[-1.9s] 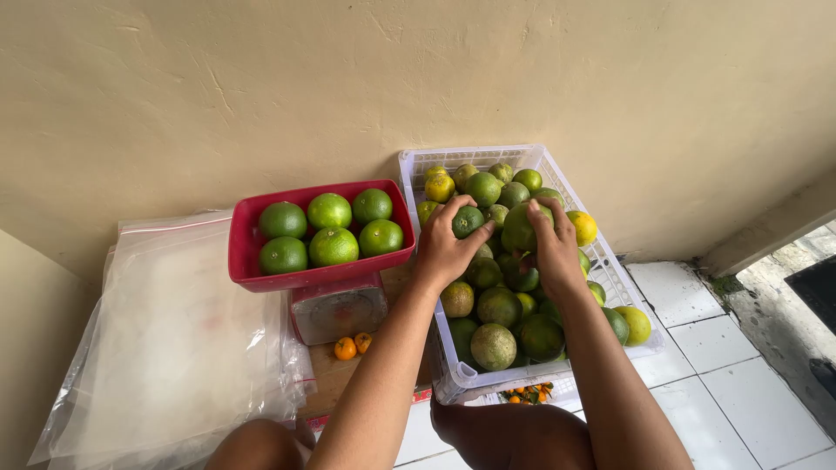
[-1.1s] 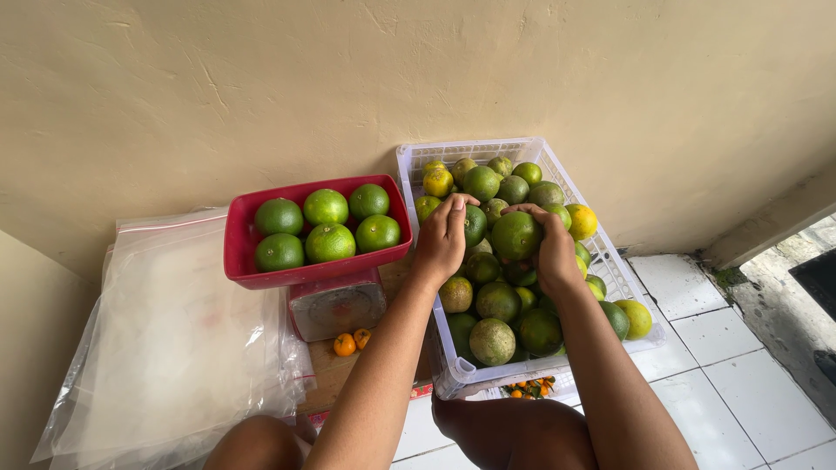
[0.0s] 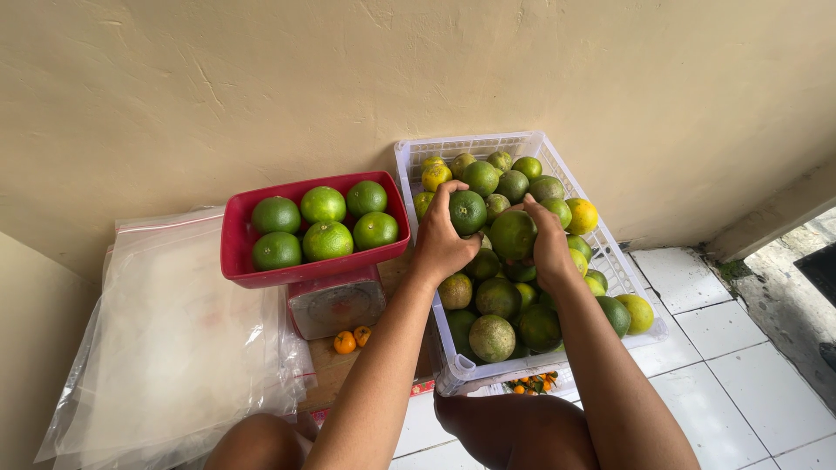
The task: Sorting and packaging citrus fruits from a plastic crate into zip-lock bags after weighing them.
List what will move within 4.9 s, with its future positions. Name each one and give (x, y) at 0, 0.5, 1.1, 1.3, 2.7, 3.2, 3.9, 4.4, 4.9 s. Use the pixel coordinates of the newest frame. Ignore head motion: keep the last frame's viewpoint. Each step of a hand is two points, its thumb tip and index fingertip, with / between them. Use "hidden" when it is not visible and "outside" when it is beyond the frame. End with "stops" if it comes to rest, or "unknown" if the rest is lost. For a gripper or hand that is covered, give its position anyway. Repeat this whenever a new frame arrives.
dark green citrus fruit: (466, 211) (470, 211) (462, 206) (463, 205) (467, 209) (466, 205) (478, 206) (481, 205) (488, 203)
large green citrus fruit: (513, 234) (509, 226) (513, 219) (513, 220) (506, 218) (501, 221) hidden hidden hidden
left hand: (479, 235)/(467, 188) (481, 234)/(479, 185) (487, 217)/(465, 183) (488, 211)/(465, 181) (478, 228)/(464, 184) (474, 228)/(459, 180) (486, 219)/(475, 178) (484, 221)/(473, 181) (488, 233)/(475, 178)
right hand: (532, 198)/(518, 200) (535, 189)/(501, 199) (524, 190)/(515, 198) (540, 189)/(513, 196) (486, 209)/(512, 197) (487, 223)/(504, 205) (486, 203)/(493, 183) (474, 210)/(495, 184) (488, 204)/(504, 179)

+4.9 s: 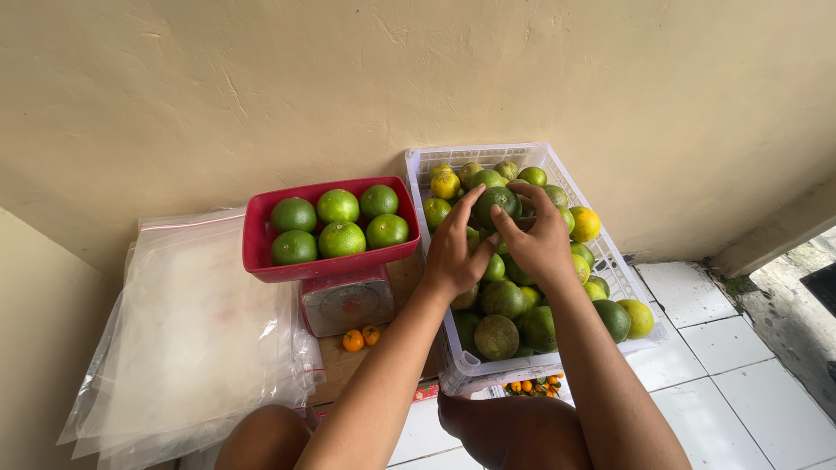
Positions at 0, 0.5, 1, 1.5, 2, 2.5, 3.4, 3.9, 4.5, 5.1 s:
dark green citrus fruit: (496, 208) (490, 185) (373, 192) (322, 208) stops
clear zip-lock bag: (206, 320) (206, 320) (206, 320) (206, 320) (206, 320) (206, 320) (206, 320) (206, 320) (206, 329) (119, 312)
left hand: (496, 236)/(484, 183) (483, 184)/(472, 160) (317, 191)/(320, 177) (298, 235)/(303, 207) (293, 237)/(293, 203) (298, 235)/(301, 197) (205, 289)/(196, 258) (174, 342)/(153, 319) (178, 334)/(160, 320) (179, 293)/(163, 269)
right hand: (496, 208)/(512, 185) (494, 198)/(508, 155) (361, 215)/(386, 157) (313, 230)/(325, 176) (312, 233)/(317, 180) (335, 239)/(334, 201) (264, 301)/(253, 291) (259, 383)/(241, 342) (262, 354)/(253, 328) (196, 376)/(175, 375)

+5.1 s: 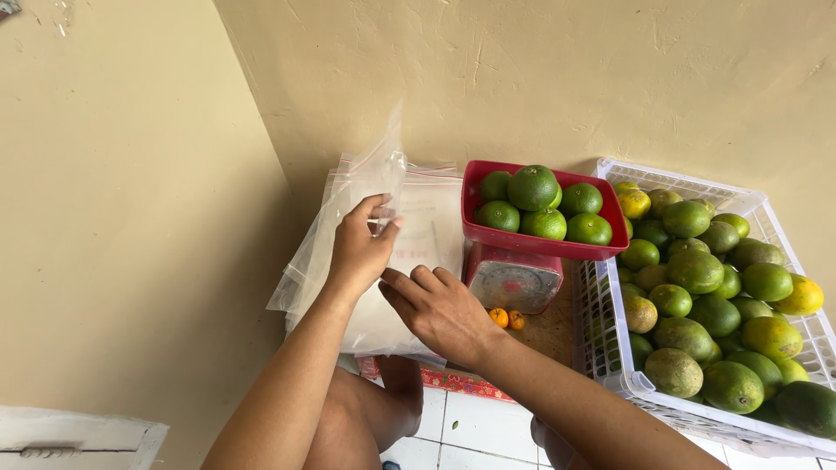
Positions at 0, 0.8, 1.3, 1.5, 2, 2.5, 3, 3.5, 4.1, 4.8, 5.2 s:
dark green citrus fruit: (533, 188) (533, 188) (533, 188) (533, 188) (533, 188) (533, 188) (533, 188) (533, 188) (533, 188) (535, 188) (555, 189)
clear zip-lock bag: (355, 222) (474, 224) (420, 221) (426, 217) (417, 221) (416, 236) (411, 236) (414, 231) (412, 221) (423, 207) (417, 216)
left hand: (400, 222)/(389, 199) (430, 285)/(445, 294) (439, 221)/(422, 212) (414, 217)/(425, 233) (454, 234)/(460, 249) (418, 224)/(415, 208) (390, 210)/(391, 193) (411, 202)/(414, 189) (387, 194)/(386, 166) (421, 189)/(417, 168) (398, 194)/(399, 166)
right hand: (403, 295)/(388, 288) (484, 237)/(495, 194) (455, 300)/(423, 249) (435, 292)/(434, 252) (439, 272)/(470, 222) (480, 254)/(476, 221) (479, 255)/(473, 227) (478, 253)/(475, 215) (522, 223)/(517, 201) (514, 204)/(536, 163) (530, 214)/(563, 159)

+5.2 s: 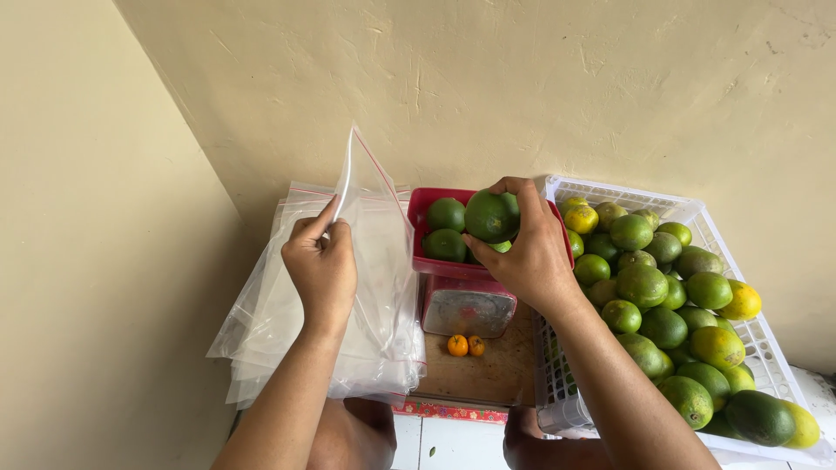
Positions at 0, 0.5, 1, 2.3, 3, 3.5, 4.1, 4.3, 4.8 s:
dark green citrus fruit: (491, 217) (446, 233) (387, 259) (351, 289) (365, 301) (338, 302) (337, 299) (339, 293) (347, 274)
clear zip-lock bag: (342, 258) (341, 271) (330, 290) (301, 317) (302, 322) (306, 315) (313, 310) stops
left hand: (336, 228)/(334, 199) (341, 238)/(339, 200) (342, 255)/(358, 223) (311, 268)/(325, 251) (320, 274)/(333, 262) (329, 265)/(338, 255) (336, 262)/(344, 253) stops
right hand: (469, 243)/(496, 186) (417, 256)/(438, 189) (373, 288)/(371, 222) (337, 311)/(353, 273) (359, 291)/(381, 280) (365, 319)/(362, 297) (353, 334)/(344, 331) (362, 329)/(339, 305) (380, 313)/(363, 307)

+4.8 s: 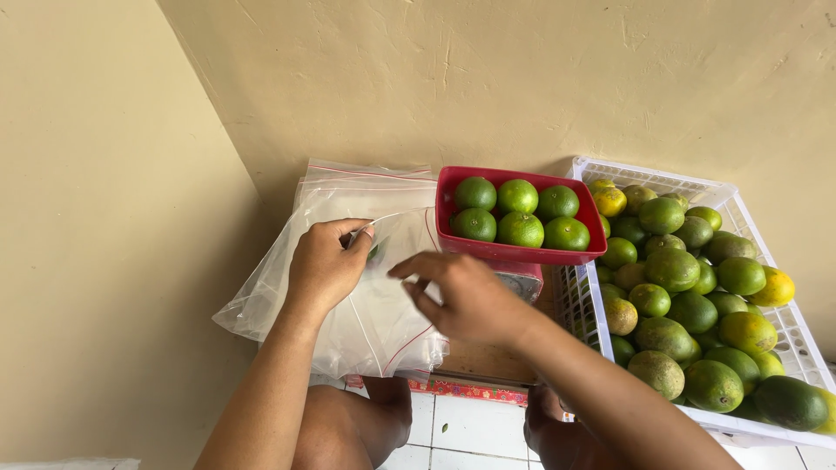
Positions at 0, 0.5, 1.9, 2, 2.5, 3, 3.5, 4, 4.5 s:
green citrus fruit: (473, 226) (473, 225) (482, 212) (487, 205) (473, 207) (455, 229) (462, 232) (453, 232) (429, 252)
left hand: (363, 239)/(373, 232) (377, 230)/(383, 220) (370, 231)/(386, 211) (374, 231)/(381, 207) (356, 239)/(382, 213) (363, 240)/(370, 204) stops
right hand: (410, 289)/(393, 283) (476, 223)/(472, 208) (466, 231)/(487, 193) (470, 228)/(486, 183) (457, 230)/(476, 178) (479, 204)/(444, 199) (503, 188)/(445, 203) (438, 260)/(454, 199) (414, 286)/(411, 226)

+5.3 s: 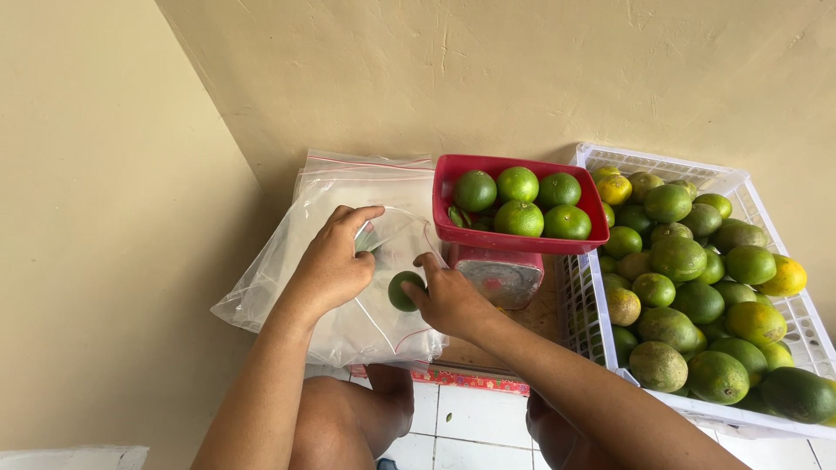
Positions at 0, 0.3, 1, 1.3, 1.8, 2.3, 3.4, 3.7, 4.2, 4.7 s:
dark green citrus fruit: (367, 240) (367, 240) (341, 248) (328, 251) (324, 261) hidden hidden hidden hidden hidden
green citrus fruit: (406, 291) (350, 302) (272, 276) (280, 275) (295, 277) hidden hidden hidden hidden hidden
clear zip-lock bag: (340, 272) (342, 273) (349, 271) (355, 263) (373, 249) (371, 233) (413, 250) (417, 255) (408, 262) (410, 265)
left hand: (356, 264)/(380, 215) (355, 263)/(376, 211) (371, 253)/(388, 195) (394, 241)/(401, 169) (400, 240)/(399, 155) (356, 220)/(326, 126) (390, 249)/(399, 165) (404, 245)/(418, 167) (403, 219)/(407, 191) (412, 228)/(420, 190)
right hand: (406, 289)/(416, 267) (414, 287)/(413, 274) (446, 249)/(439, 235) (473, 217)/(471, 213) (428, 319)/(422, 290) (418, 294)/(408, 287) (516, 208)/(506, 203) (500, 208)/(494, 201) (478, 215)/(478, 180) (472, 215)/(486, 186)

